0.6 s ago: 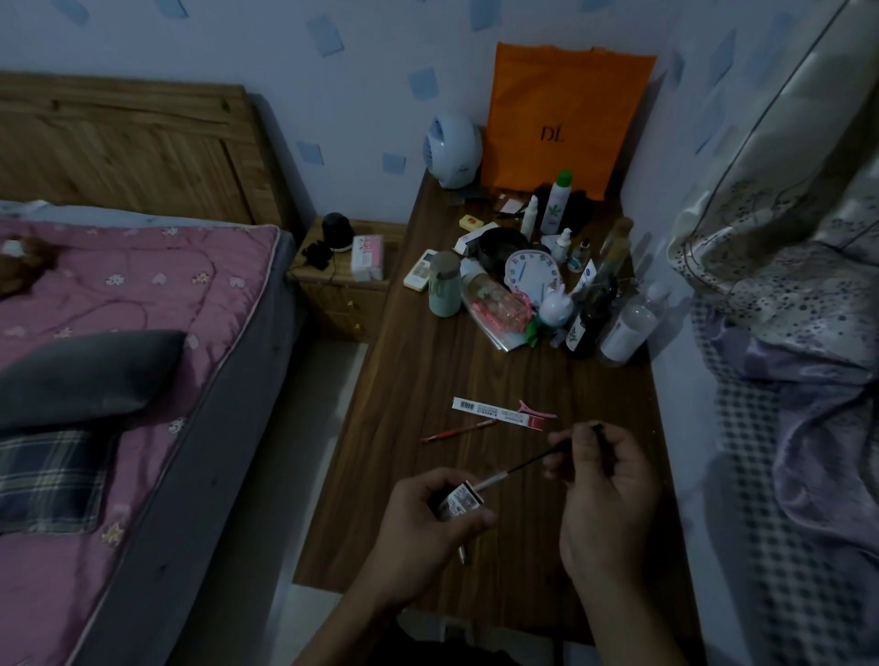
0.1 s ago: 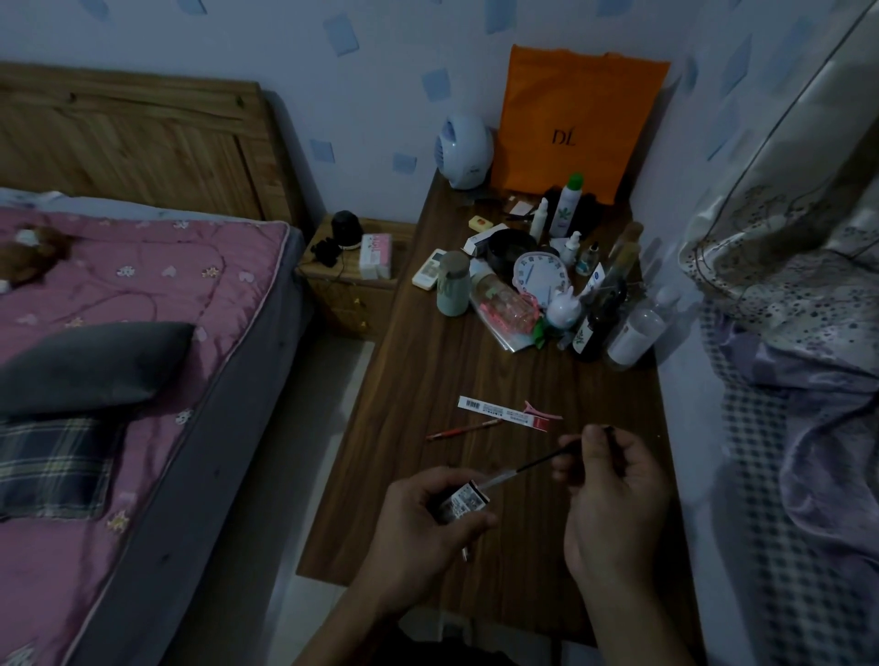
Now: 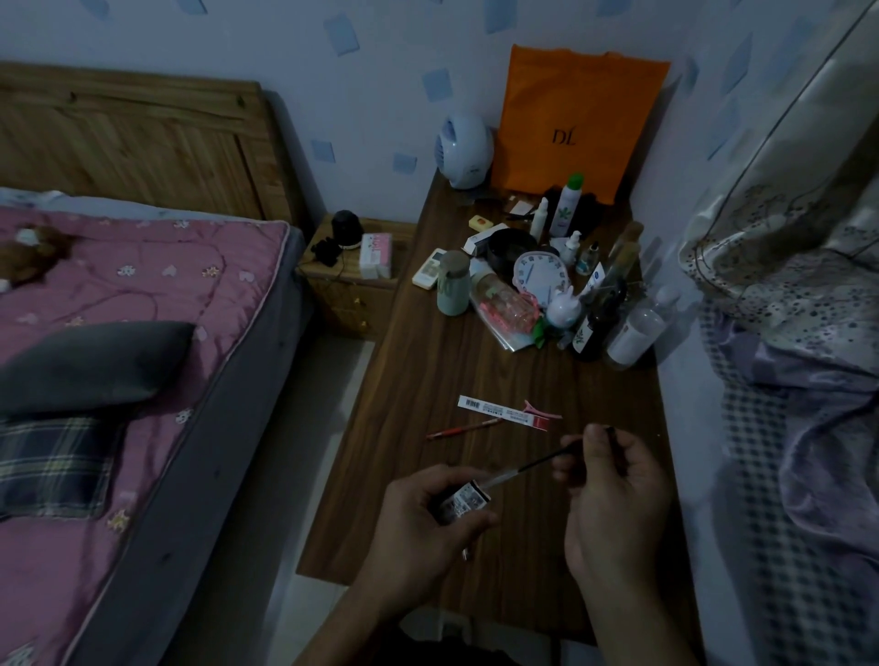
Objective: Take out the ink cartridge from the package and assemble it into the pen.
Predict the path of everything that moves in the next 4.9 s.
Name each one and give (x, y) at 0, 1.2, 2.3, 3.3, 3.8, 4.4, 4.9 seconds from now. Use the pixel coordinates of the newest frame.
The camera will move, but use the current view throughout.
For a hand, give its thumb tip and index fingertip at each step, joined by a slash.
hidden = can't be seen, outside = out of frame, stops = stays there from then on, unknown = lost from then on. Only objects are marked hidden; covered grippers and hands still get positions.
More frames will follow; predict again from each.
long black and silver refill package: (464, 504) (471, 499) (464, 471) (484, 456) (488, 463) (506, 462) (511, 462)
thin black ink cartridge: (534, 463) (509, 471) (524, 437) hidden hidden hidden hidden
left hand: (497, 517)/(494, 470) (509, 512)/(517, 447) (496, 470)/(501, 446) (525, 457)/(525, 423) (528, 469)/(526, 437) (513, 462)/(519, 460) (513, 462)/(523, 463)
right hand: (592, 431)/(585, 426) (513, 449)/(506, 457) (520, 445)/(532, 408) (534, 447)/(531, 426) (535, 449)/(541, 427) (528, 449)/(547, 406) (518, 456)/(521, 433)

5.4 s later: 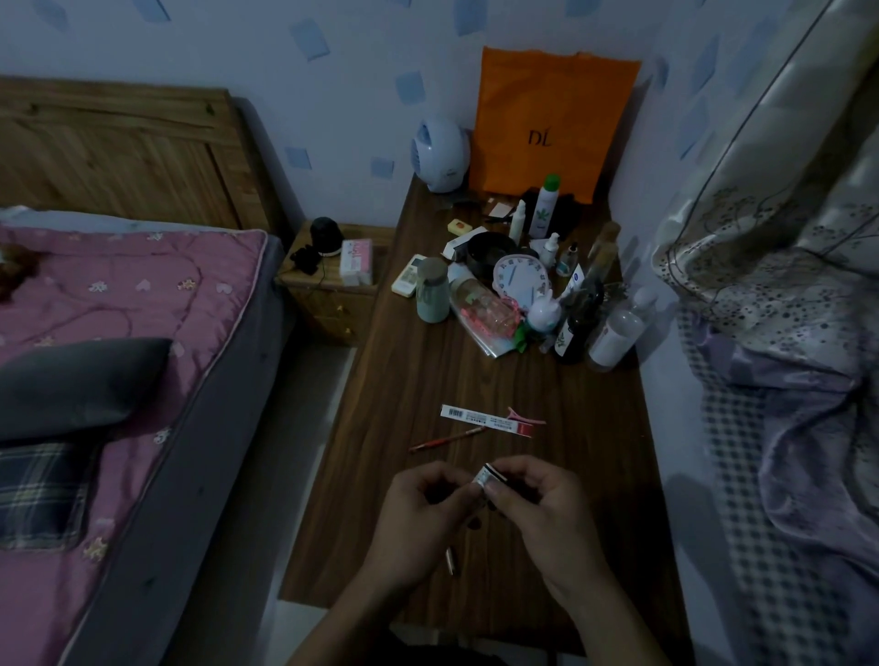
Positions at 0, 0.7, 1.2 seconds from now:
long black and silver refill package: (482, 488) (490, 545) (509, 551)
left hand: (481, 483)/(488, 489) (465, 509)/(471, 518) (419, 515)/(423, 522)
right hand: (482, 481)/(480, 461) (502, 487)/(497, 491) (508, 507)/(507, 501)

